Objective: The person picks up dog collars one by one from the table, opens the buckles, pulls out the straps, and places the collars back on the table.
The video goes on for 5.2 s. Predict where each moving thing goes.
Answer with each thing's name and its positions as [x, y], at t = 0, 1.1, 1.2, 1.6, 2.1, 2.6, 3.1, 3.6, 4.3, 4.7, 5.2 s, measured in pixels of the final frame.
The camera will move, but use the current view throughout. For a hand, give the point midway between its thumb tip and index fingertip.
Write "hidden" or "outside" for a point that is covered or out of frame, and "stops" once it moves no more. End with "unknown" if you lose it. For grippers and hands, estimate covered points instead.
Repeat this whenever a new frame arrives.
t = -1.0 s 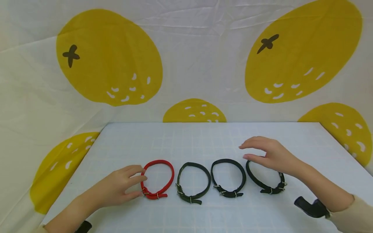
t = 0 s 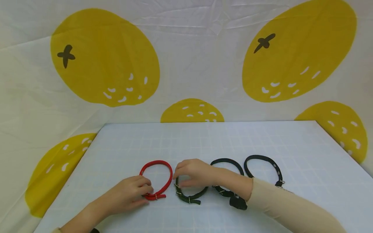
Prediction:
red dog collar: [156, 180] [157, 178] [158, 176] [162, 163] [173, 153] [185, 154] [190, 152] [196, 151] [200, 151] [198, 151] [196, 155]
left hand: [150, 201] [154, 197] [154, 195] [156, 181] [166, 165] [178, 157] [183, 150] [192, 147] [192, 144] [190, 141] [189, 140]
right hand: [175, 186] [165, 189] [166, 187] [170, 174] [182, 158] [194, 153] [198, 150] [192, 146] [195, 143] [195, 140] [195, 140]

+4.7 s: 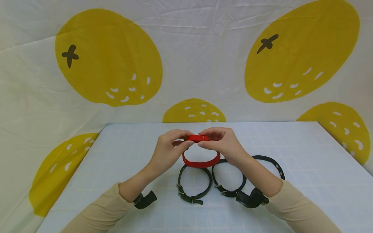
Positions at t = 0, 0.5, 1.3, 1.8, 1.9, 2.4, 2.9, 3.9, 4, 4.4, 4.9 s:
red dog collar: [201, 151] [199, 155] [195, 159] [193, 151] [192, 151] [192, 153] [192, 155] [194, 155] [194, 157] [196, 155] [197, 155]
left hand: [193, 141] [192, 140] [189, 142] [196, 146] [196, 146] [190, 152] [190, 155] [191, 154] [191, 154] [189, 152] [187, 152]
right hand: [199, 140] [198, 140] [197, 144] [201, 139] [202, 140] [208, 138] [214, 139] [204, 159] [203, 159] [207, 156] [211, 154]

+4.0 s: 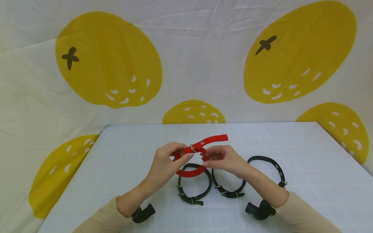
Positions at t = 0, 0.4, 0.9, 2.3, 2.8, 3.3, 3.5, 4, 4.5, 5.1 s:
red dog collar: [194, 157] [196, 156] [197, 155] [199, 155] [198, 157] [198, 159] [199, 159] stops
right hand: [203, 160] [207, 156] [211, 154] [214, 152] [211, 153] [208, 150] [209, 149] [210, 152] [211, 153] [216, 149]

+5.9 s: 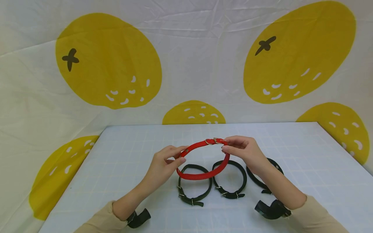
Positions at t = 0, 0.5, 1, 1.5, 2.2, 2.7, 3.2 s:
red dog collar: [203, 159] [204, 159] [204, 150] [197, 130] [202, 121] [205, 121] [204, 124]
right hand: [223, 146] [232, 138] [238, 130] [244, 113] [253, 105] [253, 106] [247, 112]

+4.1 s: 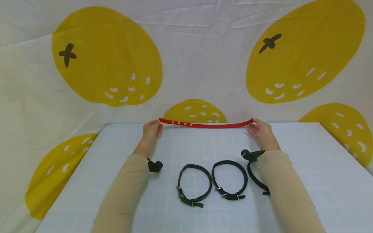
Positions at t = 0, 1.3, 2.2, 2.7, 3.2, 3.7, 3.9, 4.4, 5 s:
dark green dog collar: [195, 185] [195, 185] [195, 185] [195, 185] [193, 182] [197, 177] [198, 177] [201, 177] [204, 176]
left hand: [158, 121] [160, 136] [191, 205] [188, 207] [187, 200] [188, 189] [190, 186] [197, 181] [199, 177]
right hand: [257, 119] [245, 118] [199, 194] [198, 203] [197, 196] [200, 185] [200, 182] [198, 180] [200, 175]

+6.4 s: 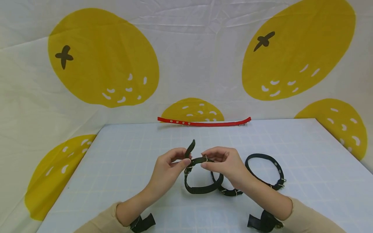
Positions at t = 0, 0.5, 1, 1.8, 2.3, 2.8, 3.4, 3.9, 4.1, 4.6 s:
dark green dog collar: [203, 172] [194, 170] [196, 170] [193, 166] [193, 168] [193, 168] [195, 171] stops
left hand: [190, 159] [195, 164] [198, 171] [193, 168] [193, 169] [193, 170] [196, 170] [193, 167] stops
right hand: [202, 161] [204, 158] [203, 157] [216, 151] [219, 152] [222, 152] [209, 164] [207, 167] [208, 165] [211, 163]

